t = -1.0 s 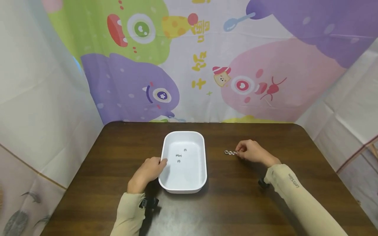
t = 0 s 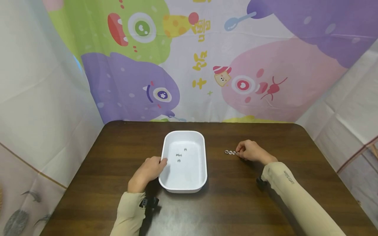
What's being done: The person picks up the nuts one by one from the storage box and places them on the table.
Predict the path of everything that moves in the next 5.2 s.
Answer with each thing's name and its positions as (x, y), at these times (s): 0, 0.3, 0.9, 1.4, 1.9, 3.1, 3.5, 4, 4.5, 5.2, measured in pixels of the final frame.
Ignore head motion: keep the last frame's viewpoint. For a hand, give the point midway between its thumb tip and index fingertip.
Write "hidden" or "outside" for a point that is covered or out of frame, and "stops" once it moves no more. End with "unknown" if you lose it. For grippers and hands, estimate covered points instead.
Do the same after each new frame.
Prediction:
right hand: (234, 152) (233, 152) (234, 152) (232, 143) (214, 135) (189, 136) (183, 136) (181, 141) (182, 146) (184, 149)

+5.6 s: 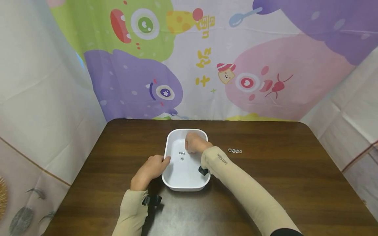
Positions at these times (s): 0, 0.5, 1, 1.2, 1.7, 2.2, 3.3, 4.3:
small silver hex nut: (188, 150) (188, 150) (195, 145) (202, 143) (225, 140) (238, 140) (245, 152) (244, 152)
right hand: (188, 149) (188, 147) (195, 143) (201, 141) (222, 139) (234, 139) (241, 150) (239, 151)

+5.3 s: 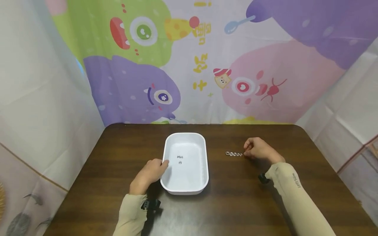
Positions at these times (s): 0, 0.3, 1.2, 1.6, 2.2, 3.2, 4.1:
right hand: (240, 150) (232, 142) (204, 133) (195, 133) (187, 137) (180, 144) (181, 153)

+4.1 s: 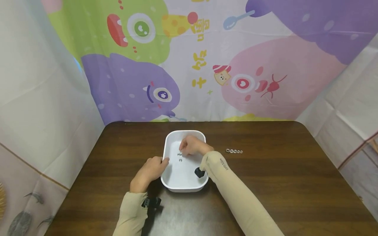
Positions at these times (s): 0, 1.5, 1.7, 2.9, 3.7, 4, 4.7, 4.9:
small silver hex nut: (182, 155) (189, 143) (195, 141) (244, 151) stops
right hand: (182, 151) (187, 143) (194, 140) (240, 148) stops

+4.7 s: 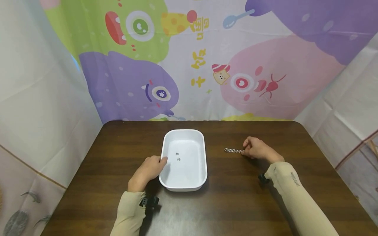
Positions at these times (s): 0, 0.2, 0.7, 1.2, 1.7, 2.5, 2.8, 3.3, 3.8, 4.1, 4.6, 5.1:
right hand: (239, 148) (237, 148) (234, 148) (228, 146) (218, 138) (194, 134) (188, 133) (182, 135) (177, 138) (176, 144) (177, 151) (177, 153)

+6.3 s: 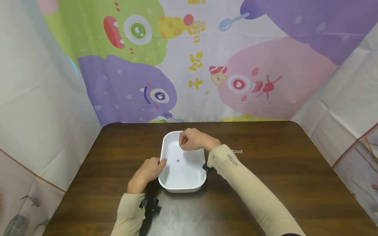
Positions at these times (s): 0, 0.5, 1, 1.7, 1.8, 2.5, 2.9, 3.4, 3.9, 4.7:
small silver hex nut: (181, 146) (199, 140) (224, 144) (243, 151) (243, 151) (244, 151) (244, 151) (244, 151) hidden hidden
right hand: (181, 145) (198, 140) (222, 144) (240, 150) (240, 150) (241, 150) (241, 149) (240, 144) (228, 141) (203, 135)

